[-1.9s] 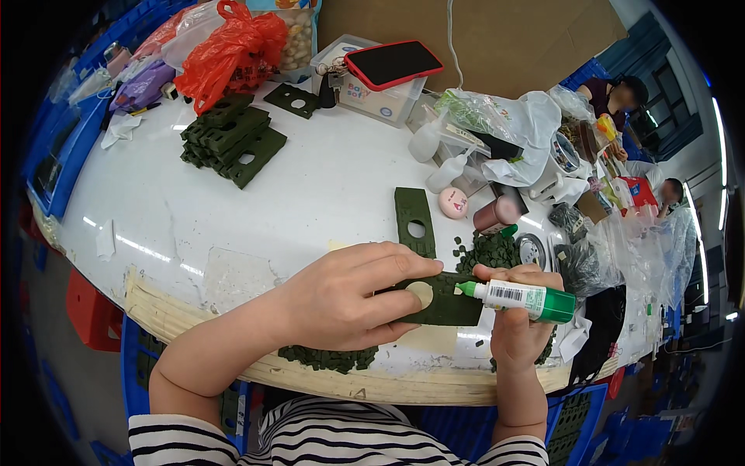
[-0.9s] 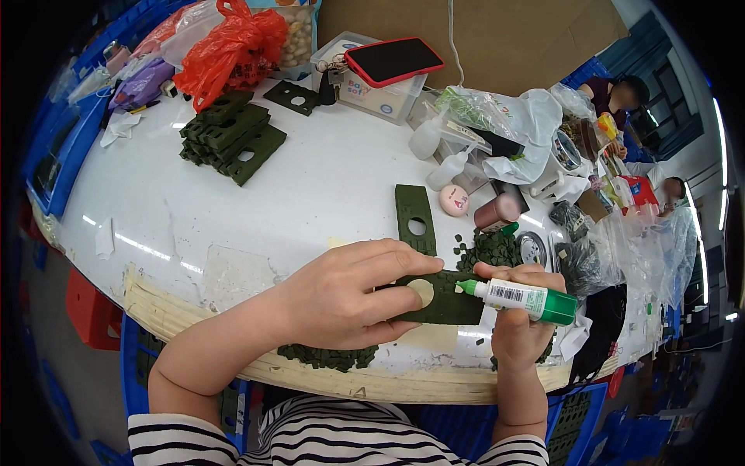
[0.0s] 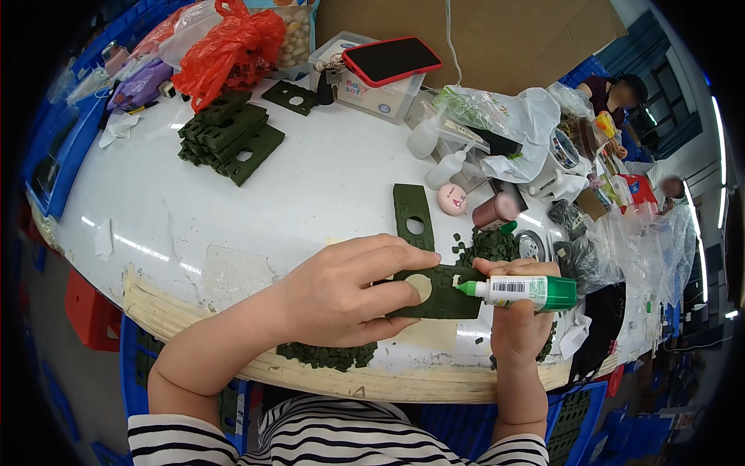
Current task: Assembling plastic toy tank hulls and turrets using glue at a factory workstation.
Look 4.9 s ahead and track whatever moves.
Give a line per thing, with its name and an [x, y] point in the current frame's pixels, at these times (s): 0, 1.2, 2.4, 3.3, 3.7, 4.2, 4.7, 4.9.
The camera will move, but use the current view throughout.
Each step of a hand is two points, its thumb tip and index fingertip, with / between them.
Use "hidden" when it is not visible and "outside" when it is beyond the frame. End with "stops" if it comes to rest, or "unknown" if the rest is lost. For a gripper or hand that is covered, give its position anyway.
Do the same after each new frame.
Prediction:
white glue bottle with green ends: [519, 291] [531, 283] [497, 303] [496, 305] [496, 305] [494, 306] [502, 303] [524, 294]
dark green toy tank hull: [433, 291] [434, 289] [429, 338] stops
left hand: [404, 319]/[410, 300] [402, 317]/[411, 296] [421, 340]/[452, 275] [421, 339]/[452, 275] [422, 336]/[450, 274] [421, 337]/[450, 274] [421, 337]/[451, 276] [426, 333]/[456, 271]
right hand: [523, 308]/[514, 268] [550, 299]/[528, 263] [496, 331]/[490, 280] [490, 335]/[491, 280] [498, 332]/[491, 278] [492, 338]/[490, 284] [513, 327]/[496, 281] [545, 314]/[518, 275]

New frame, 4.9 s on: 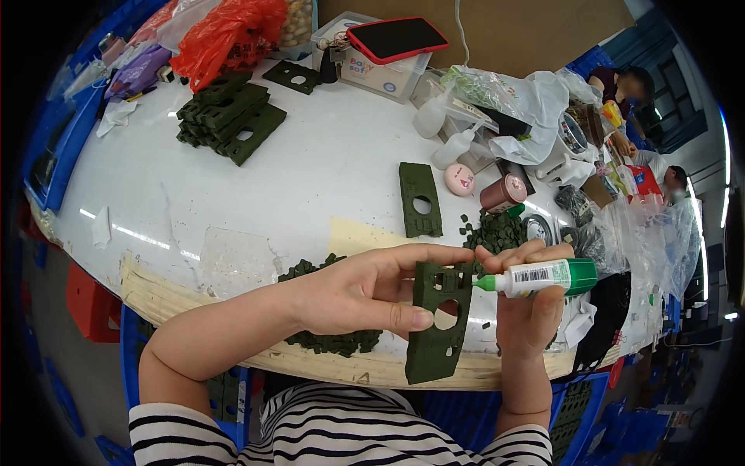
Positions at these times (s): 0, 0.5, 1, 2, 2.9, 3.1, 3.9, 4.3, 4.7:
dark green toy tank hull: [439, 323] [436, 325] [436, 325] [436, 325] [435, 323] [435, 323] [347, 131] [332, 162] [336, 184]
left hand: [435, 317]/[466, 252] [429, 323]/[461, 262] [430, 319]/[465, 258] [430, 319]/[463, 257] [432, 316]/[465, 257] [432, 316]/[465, 257] [335, 132]/[325, 85] [325, 181]/[307, 139] [311, 146]/[287, 126]

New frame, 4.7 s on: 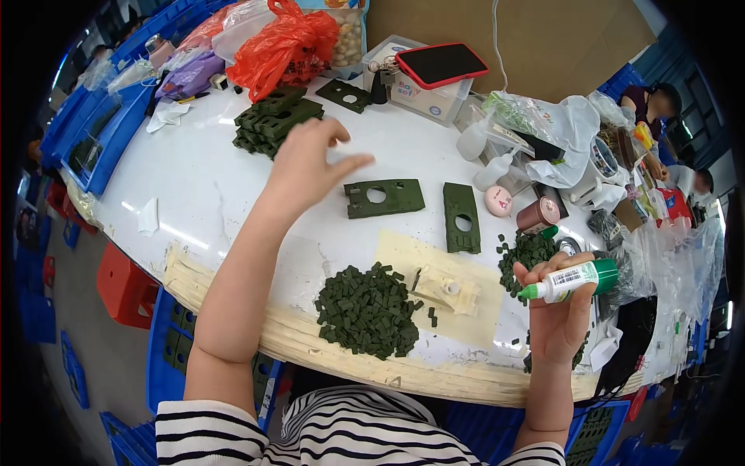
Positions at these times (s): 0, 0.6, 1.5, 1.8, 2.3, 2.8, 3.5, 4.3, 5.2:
dark green toy tank hull: [269, 107] [262, 104] [335, 90] [493, 234] [482, 257] [485, 281] stops
left hand: [361, 161]/[340, 141] [273, 111]/[261, 99] [309, 96]/[295, 71] [427, 258]/[445, 187] [448, 289]/[473, 220] [449, 306]/[488, 250] [448, 308]/[481, 250] stops
right hand: [594, 288]/[565, 264] [592, 290]/[564, 264] [590, 295]/[567, 265] [602, 300]/[569, 271] [580, 302]/[556, 269] [568, 295]/[569, 264] stops

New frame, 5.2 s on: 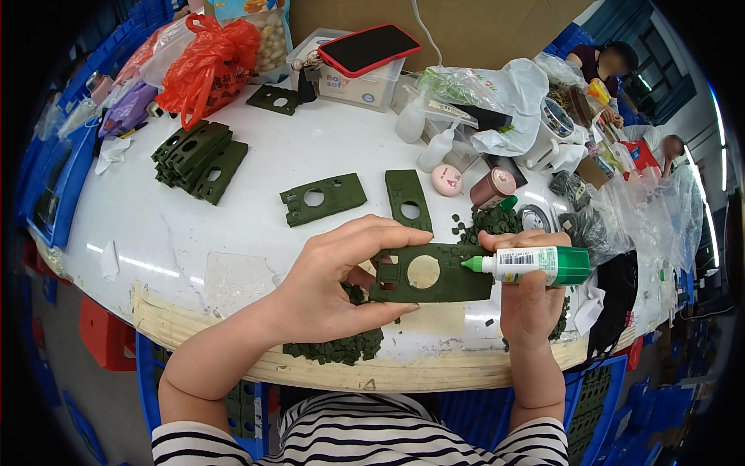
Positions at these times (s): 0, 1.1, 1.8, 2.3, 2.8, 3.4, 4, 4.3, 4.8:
white glue bottle with green ends: [527, 264] [540, 263] [484, 296] [482, 295] [482, 294] [483, 296] [482, 299] [495, 288] [508, 275]
dark green toy tank hull: [431, 273] [425, 267] [425, 342] [425, 343] [426, 343] [424, 343] [424, 344] [424, 345] [422, 337]
left hand: [405, 307]/[426, 236] [410, 290]/[413, 209] [415, 338]/[444, 281] [414, 336]/[442, 280] [415, 335]/[442, 280] [415, 334]/[441, 282] [416, 333]/[440, 280] [416, 334]/[444, 277] [415, 332]/[444, 269]
right hand: [528, 276]/[524, 241] [567, 277]/[530, 241] [472, 331]/[471, 272] [465, 324]/[468, 273] [468, 323]/[468, 272] [476, 328]/[466, 277] [469, 330]/[461, 279] [499, 313]/[482, 265] [515, 293]/[498, 253]

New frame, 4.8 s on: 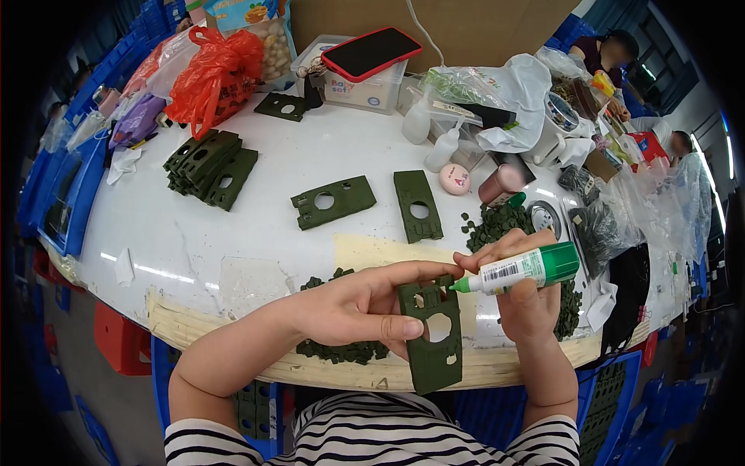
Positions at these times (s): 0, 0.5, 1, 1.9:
white glue bottle with green ends: [514, 270] [514, 271] [515, 273] [538, 252]
dark green toy tank hull: [432, 334] [431, 335] [431, 334] [404, 286]
left hand: [424, 329]/[453, 267] [423, 326]/[453, 271] [423, 327]/[453, 266] [379, 288]/[413, 200]
right hand: [521, 288]/[504, 249] [520, 290]/[503, 249] [527, 289]/[506, 251] [568, 259]/[532, 236]

